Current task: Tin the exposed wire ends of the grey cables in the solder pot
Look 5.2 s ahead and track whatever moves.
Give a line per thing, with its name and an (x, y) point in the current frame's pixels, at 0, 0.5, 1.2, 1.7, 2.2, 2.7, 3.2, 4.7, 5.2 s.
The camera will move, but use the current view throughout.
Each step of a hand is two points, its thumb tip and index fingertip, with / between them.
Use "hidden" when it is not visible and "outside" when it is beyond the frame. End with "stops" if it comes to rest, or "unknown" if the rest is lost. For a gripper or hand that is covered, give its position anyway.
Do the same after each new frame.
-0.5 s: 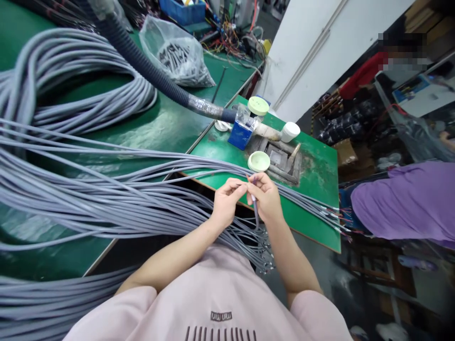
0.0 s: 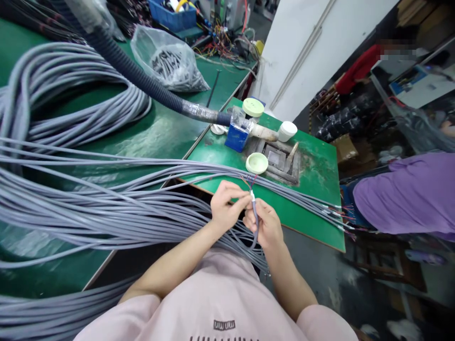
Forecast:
grey cable with stripped wire ends: (256, 216) (251, 223) (248, 236) (244, 235) (238, 234) (236, 228) (257, 218) (285, 150) (307, 140)
left hand: (251, 195)/(249, 195) (250, 201)/(255, 206) (256, 223)/(256, 230) (254, 223)/(254, 232) (244, 218)/(245, 226) (238, 209)/(241, 218) (245, 192)/(247, 200) (243, 184)/(243, 184) (246, 191)/(246, 188)
right hand: (256, 204)/(250, 211) (252, 208)/(246, 218) (248, 195)/(243, 199) (250, 205)/(247, 212) (267, 191)/(263, 193) (249, 196)/(244, 196) (249, 212)/(244, 202) (271, 147)/(268, 152) (294, 137)/(289, 141)

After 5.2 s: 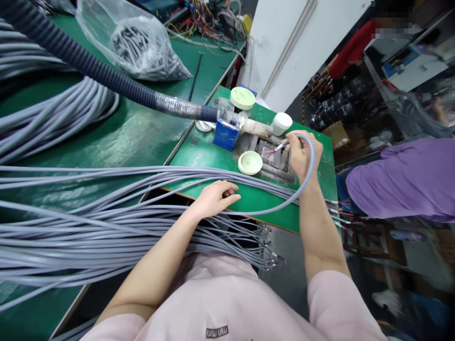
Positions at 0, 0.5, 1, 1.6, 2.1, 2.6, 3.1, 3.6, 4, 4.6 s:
grey cable with stripped wire ends: (304, 137) (302, 140) (295, 142) (282, 229) (254, 252) (247, 256) (243, 263) (248, 252) (244, 250) (237, 248)
left hand: (239, 197)/(239, 192) (239, 195)/(238, 192) (240, 195)/(238, 192) (247, 207)/(252, 202) (250, 232)/(254, 228) (245, 234)/(248, 229) (241, 234)/(240, 242) (249, 232)/(246, 239) (237, 227)/(238, 220) (233, 221)/(227, 220)
right hand: (291, 134)/(285, 138) (290, 133)/(286, 139) (284, 137)/(281, 141) (269, 220)/(266, 212) (256, 259)/(244, 259) (252, 260)/(238, 261) (243, 267)/(231, 270) (246, 246)/(239, 255) (239, 243)/(232, 250) (230, 239)/(225, 248)

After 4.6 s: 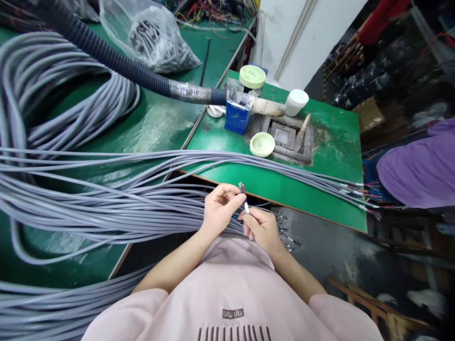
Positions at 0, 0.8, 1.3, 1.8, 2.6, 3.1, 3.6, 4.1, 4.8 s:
grey cable with stripped wire ends: (250, 221) (254, 226) (257, 225) (259, 224) (259, 224) (257, 226) (259, 226) (260, 226) (308, 237)
left hand: (244, 195)/(239, 195) (245, 193)/(240, 196) (251, 192)/(248, 193) (252, 192)/(247, 197) (253, 192)/(249, 194) (251, 192)/(248, 195) (252, 193)/(249, 196) (253, 193)/(251, 196) (258, 198)/(256, 195)
right hand: (243, 214)/(238, 222) (249, 213)/(242, 223) (254, 212)/(248, 225) (258, 212)/(252, 225) (258, 212)/(252, 225) (256, 214)/(250, 226) (259, 215)/(252, 227) (261, 213)/(254, 226) (309, 224)/(300, 242)

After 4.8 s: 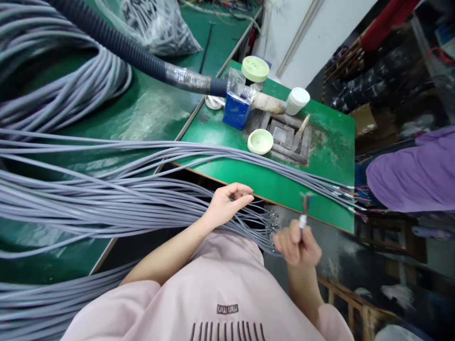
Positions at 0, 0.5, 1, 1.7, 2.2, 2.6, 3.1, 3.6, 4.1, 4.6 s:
grey cable with stripped wire ends: hidden hidden (250, 167) (261, 216) (268, 241) (267, 236) (266, 235) (262, 233) (261, 230) (270, 228)
left hand: (254, 196)/(252, 193) (233, 159)/(232, 152) (242, 171)/(240, 167) (265, 203)/(265, 198) (272, 215)/(266, 220) (261, 208)/(266, 200) (258, 199)/(260, 193) (267, 193)/(255, 196) (257, 192)/(255, 198) (264, 210)/(264, 213)
right hand: (302, 225)/(293, 241) (274, 254)/(272, 262) (276, 195)/(266, 184) (259, 229)/(248, 219) (262, 229)/(250, 244) (267, 216)/(256, 230) (266, 216)/(254, 230) (259, 213)/(247, 227) (261, 210)/(247, 219) (264, 201)/(256, 208)

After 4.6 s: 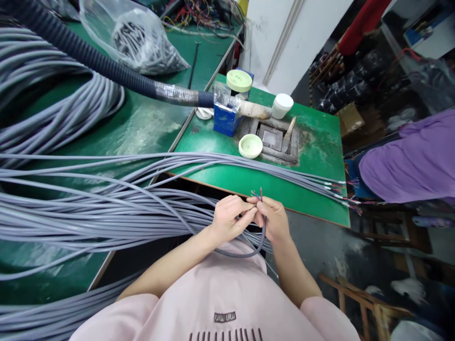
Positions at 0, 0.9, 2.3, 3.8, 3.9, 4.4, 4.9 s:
grey cable with stripped wire ends: (264, 227) (271, 196) (289, 161) (272, 168) (275, 165) (284, 161) (282, 161)
left hand: (256, 211)/(257, 214) (250, 185)/(248, 187) (236, 176)/(235, 176) stops
right hand: (256, 202)/(250, 210) (265, 166)/(267, 177) (281, 131)/(282, 135) (251, 140)/(255, 145) (256, 136)/(259, 141) (277, 133)/(279, 137) (275, 135)/(277, 138)

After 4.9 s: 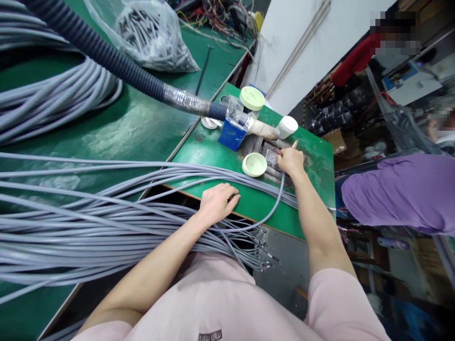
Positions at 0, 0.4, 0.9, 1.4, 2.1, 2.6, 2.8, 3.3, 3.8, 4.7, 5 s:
grey cable with stripped wire ends: (282, 182) (288, 187) (265, 229) (271, 234) (264, 271) (248, 265) (249, 269) (244, 255) (251, 238) (307, 206) (301, 173)
left hand: (239, 195)/(237, 196) (240, 196)/(238, 198) (258, 207)/(254, 202) (265, 212)/(262, 203) (277, 257)/(277, 261) (256, 246)/(261, 251) (258, 249)/(263, 253) (249, 233)/(256, 237) (253, 219)/(254, 231) (259, 226)/(261, 217) (252, 276)/(268, 276)
right hand: (279, 156)/(279, 158) (283, 165)/(284, 174) (258, 203)/(256, 212) (271, 217)/(268, 202) (274, 233)/(265, 231) (285, 205)/(276, 210) (255, 222)/(250, 222) (259, 213)/(255, 211) (254, 238)/(241, 239) (296, 202)/(292, 190) (290, 170)/(283, 164)

